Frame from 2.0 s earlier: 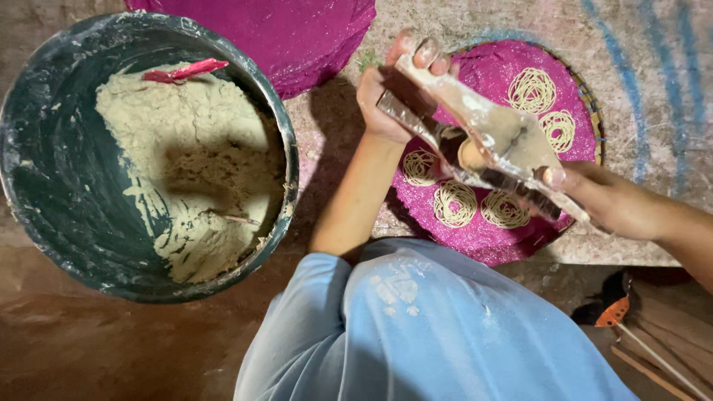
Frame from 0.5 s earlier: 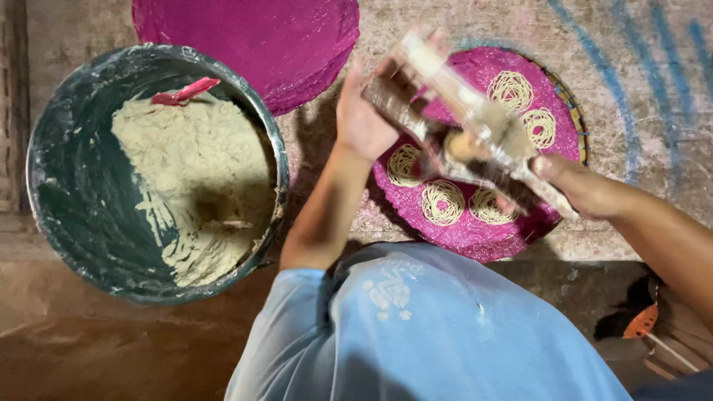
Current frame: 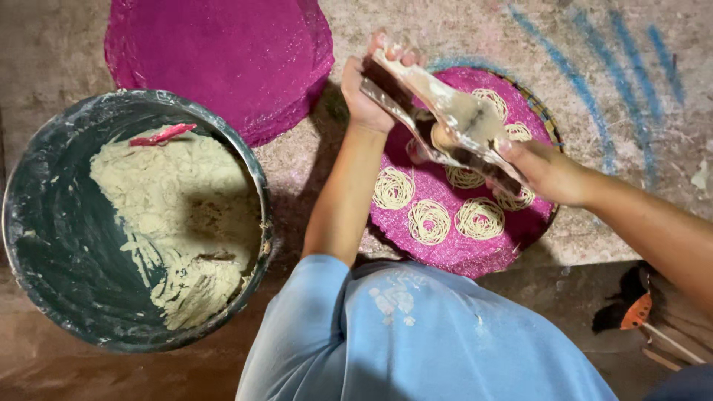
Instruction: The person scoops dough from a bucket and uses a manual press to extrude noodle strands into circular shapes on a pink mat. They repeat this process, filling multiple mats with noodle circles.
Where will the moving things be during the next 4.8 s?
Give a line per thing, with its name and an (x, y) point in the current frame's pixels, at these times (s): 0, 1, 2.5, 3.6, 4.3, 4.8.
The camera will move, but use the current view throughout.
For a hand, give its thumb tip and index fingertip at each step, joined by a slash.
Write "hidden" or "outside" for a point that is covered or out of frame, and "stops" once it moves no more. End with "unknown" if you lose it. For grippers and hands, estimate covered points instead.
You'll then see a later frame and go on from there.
wooden noodle press: (451, 123) (468, 100) (468, 74) (438, 116) (382, 97) (390, 84)
left hand: (363, 60)/(383, 46) (393, 63)/(426, 76) (372, 5)/(392, 7) (318, 51)/(360, 31) (268, 38)/(305, 56) (281, 34)/(313, 43)
right hand: (508, 142)/(491, 175) (513, 124)/(506, 147) (508, 90)/(506, 124) (490, 108)/(481, 143) (442, 92)/(448, 91) (450, 78)/(454, 78)

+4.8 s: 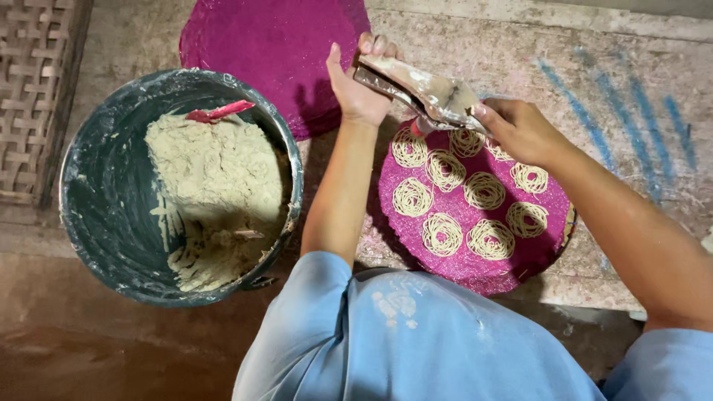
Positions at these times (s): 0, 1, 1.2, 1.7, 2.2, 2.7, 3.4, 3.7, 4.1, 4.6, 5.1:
wooden noodle press: (429, 97) (645, 210) (621, 257) (618, 263) (630, 268) stops
pink mat with noodle circles: (475, 198) (475, 198) (475, 198) (470, 193) (468, 191) (442, 184) (676, 96) (701, 122) (698, 128) (675, 137) (675, 137)
round woven bamboo tray: (482, 196) (482, 196) (482, 196) (482, 196) (485, 193) (478, 188) outside outside outside outside (503, 185)
left hand: (335, 49)/(362, 60) (360, 199)/(362, 187) (368, 201)/(359, 184) (367, 175)/(355, 171) (369, 177)/(355, 177) (351, 168)/(348, 158) (360, 138)/(364, 136) (377, 139)/(379, 126) (412, 138)/(416, 129) (344, 103)/(327, 77) (330, 88)/(324, 82)
right hand: (480, 109)/(482, 111) (621, 240)/(620, 244) (601, 278)/(627, 289) (581, 255)/(595, 246) (545, 228)/(558, 209) (522, 233)/(536, 206) (681, 171)/outside outside outside outside (544, 253)/(563, 225)

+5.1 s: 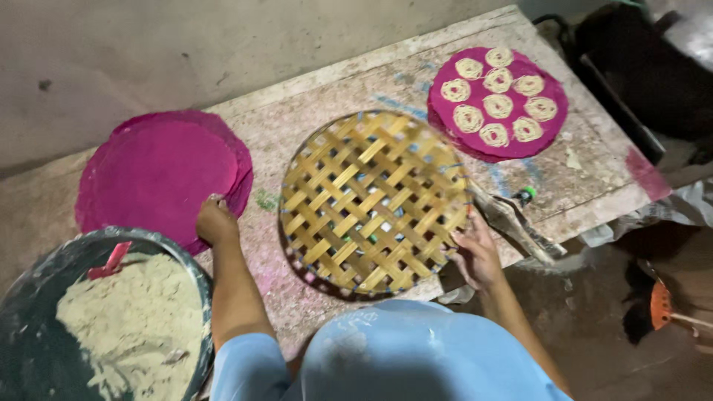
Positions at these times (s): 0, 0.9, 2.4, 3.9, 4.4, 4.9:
wooden noodle press: (509, 219) (504, 208) (7, 337) outside (64, 384) outside
round woven bamboo tray: (375, 203) (342, 213) stops
empty round pink mat: (163, 180) (298, 158) (353, 198) stops
flat dough-covered scooping stick: (172, 358) (172, 358) (172, 358) (172, 358) (158, 314) (143, 268)
left hand: (224, 191)/(218, 189) (341, 205)/(331, 200) outside (92, 380)/(123, 346) (158, 356)/(142, 339) (144, 395)/(126, 375)
right hand: (458, 235)/(464, 205) (523, 227)/(559, 213) (125, 261)/(140, 233) (185, 223)/(160, 246) (246, 319)/(246, 302) (221, 202)/(214, 198)

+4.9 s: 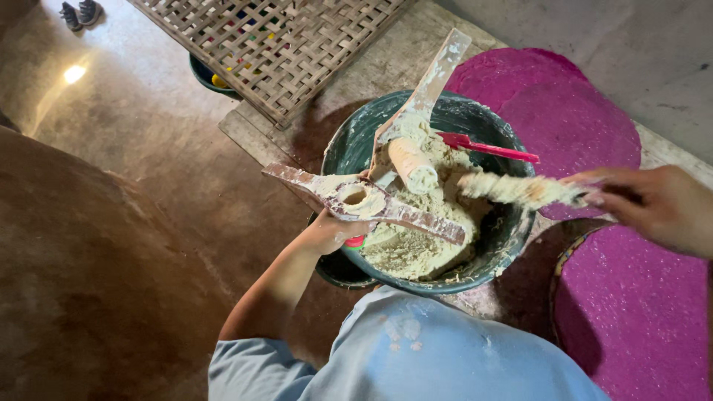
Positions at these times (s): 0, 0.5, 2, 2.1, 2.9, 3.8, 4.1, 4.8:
wooden noodle press: (368, 192) (374, 203) (408, 170) (398, 161) (393, 161) (382, 138) (387, 138) (343, 172)
flat dough-covered scooping stick: (535, 190) (498, 138) (471, 191) (469, 191) (422, 136) (441, 166) (420, 190) (449, 237)
left hand: (371, 227)/(377, 204) (371, 244)/(385, 222) (427, 201)/(425, 174) (416, 188)/(392, 139) (414, 172)/(430, 141) (391, 127)/(352, 87) (386, 141)/(369, 95) (365, 179)/(340, 148)
right hand: (589, 200)/(575, 186) (558, 146)/(549, 123) (475, 196)/(470, 182) (480, 202)/(475, 186) (472, 195)/(454, 159) (466, 203)/(453, 180) (458, 216)/(444, 193) (486, 241)/(468, 232)

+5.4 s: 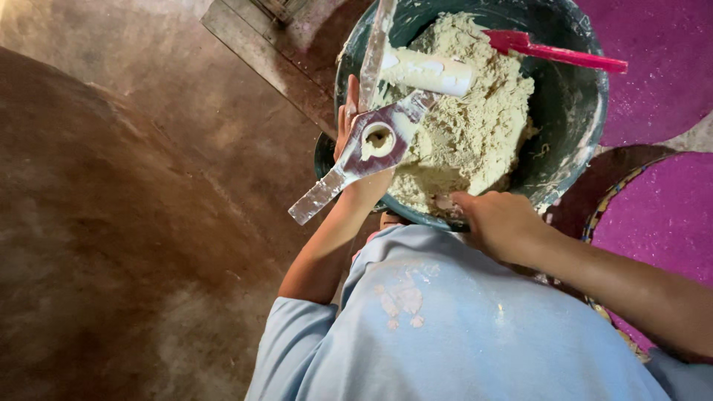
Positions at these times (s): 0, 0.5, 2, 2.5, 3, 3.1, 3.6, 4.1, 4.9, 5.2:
wooden noodle press: (377, 131) (358, 95) (404, 77) (412, 112) (409, 104) (385, 83) (412, 72) (348, 81) (341, 84) (336, 92)
red spatula: (554, 52) (554, 52) (554, 52) (554, 52) (554, 52) (554, 52) (554, 52) (554, 52) (507, 90) (538, 201)
flat dough-covered scooping stick: (448, 206) (471, 161) (483, 120) (478, 146) (476, 134) (515, 99) (490, 106) (507, 152) (534, 155) (534, 155)
left hand: (395, 120)/(381, 108) (373, 94)/(360, 54) (410, 76)/(401, 19) (429, 142)/(438, 108) (413, 130)/(413, 82) (408, 107)/(401, 52) (418, 84)/(421, 25) (373, 89)/(343, 46) (369, 101)/(350, 73) (365, 109)/(359, 95)
right hand: (471, 225)/(461, 202) (527, 184)/(507, 167) (515, 142)/(507, 117) (554, 158)/(535, 144) (537, 148)/(511, 129) (545, 135)/(528, 93) (498, 131)/(491, 102) (520, 151)/(525, 146) (552, 107)/(504, 91) (582, 196)/(554, 192)

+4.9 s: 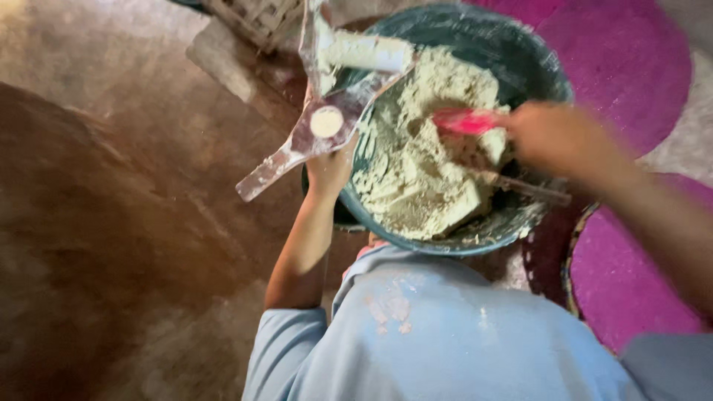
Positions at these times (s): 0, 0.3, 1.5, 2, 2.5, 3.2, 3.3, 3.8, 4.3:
wooden noodle press: (326, 114) (321, 120) (335, 127) (336, 124) (338, 120) (338, 125) (338, 125) stops
red spatula: (485, 120) (519, 221) (421, 212) (408, 164) (443, 187) (459, 224) (438, 221) (455, 170) (398, 198)
mass of pale dough: (429, 147) (429, 147) (437, 131) (438, 134) (440, 135) (442, 139) (441, 138) (441, 134) (441, 125)
left hand: (354, 128)/(335, 103) (351, 136)/(344, 123) (364, 130)/(328, 90) (366, 131)/(331, 88) (369, 127)/(331, 83) (367, 130)/(331, 89) (367, 129)/(331, 88) (367, 122)/(336, 82) (370, 121)/(334, 80)
right hand: (527, 134)/(482, 118) (560, 216)/(534, 212) (434, 226)/(407, 211) (434, 191)/(434, 186) (467, 200)/(460, 205) (483, 224)/(462, 217) (469, 223)/(448, 212) (506, 184)/(483, 169) (424, 212)/(420, 213)

